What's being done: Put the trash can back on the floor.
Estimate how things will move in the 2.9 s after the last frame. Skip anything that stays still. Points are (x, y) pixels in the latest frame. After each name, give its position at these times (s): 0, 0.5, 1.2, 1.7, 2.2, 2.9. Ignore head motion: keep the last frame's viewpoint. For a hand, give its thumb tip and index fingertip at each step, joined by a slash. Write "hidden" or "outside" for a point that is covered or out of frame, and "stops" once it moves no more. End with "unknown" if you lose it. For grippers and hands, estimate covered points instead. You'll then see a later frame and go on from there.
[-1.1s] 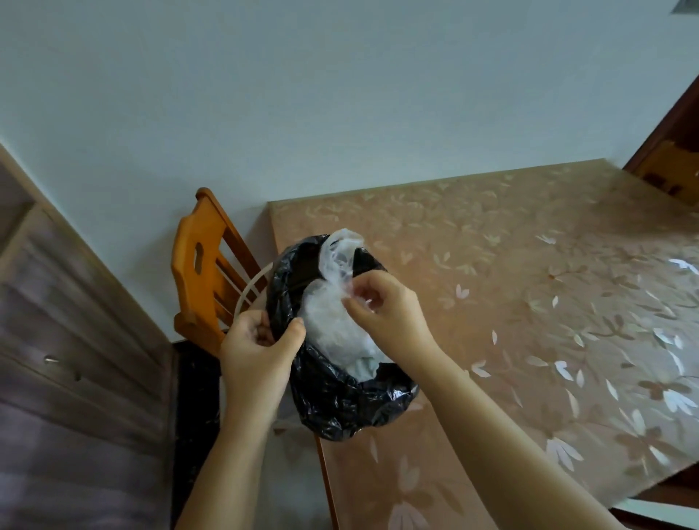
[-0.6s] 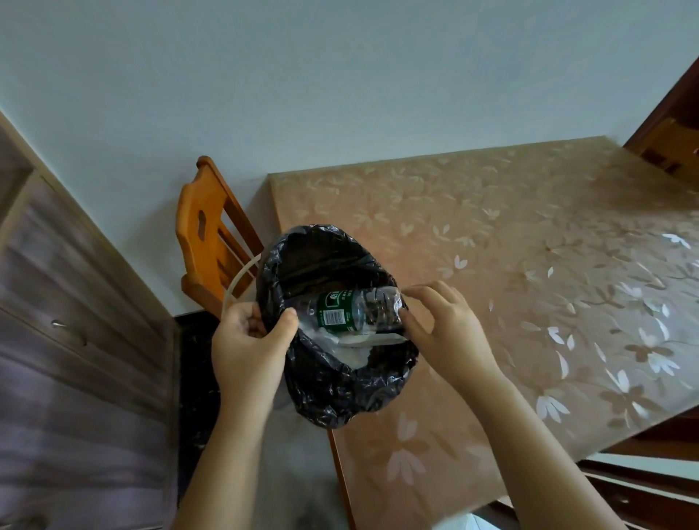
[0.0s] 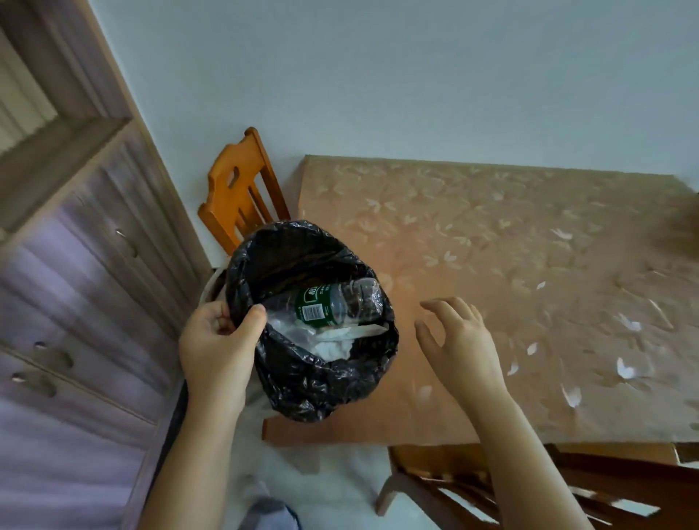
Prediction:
trash can with black liner: (310, 321) outside outside outside outside outside
left hand: (257, 302)/(252, 308) outside outside outside outside outside
right hand: (420, 319)/(423, 302) (394, 480)/(395, 445) outside outside outside outside

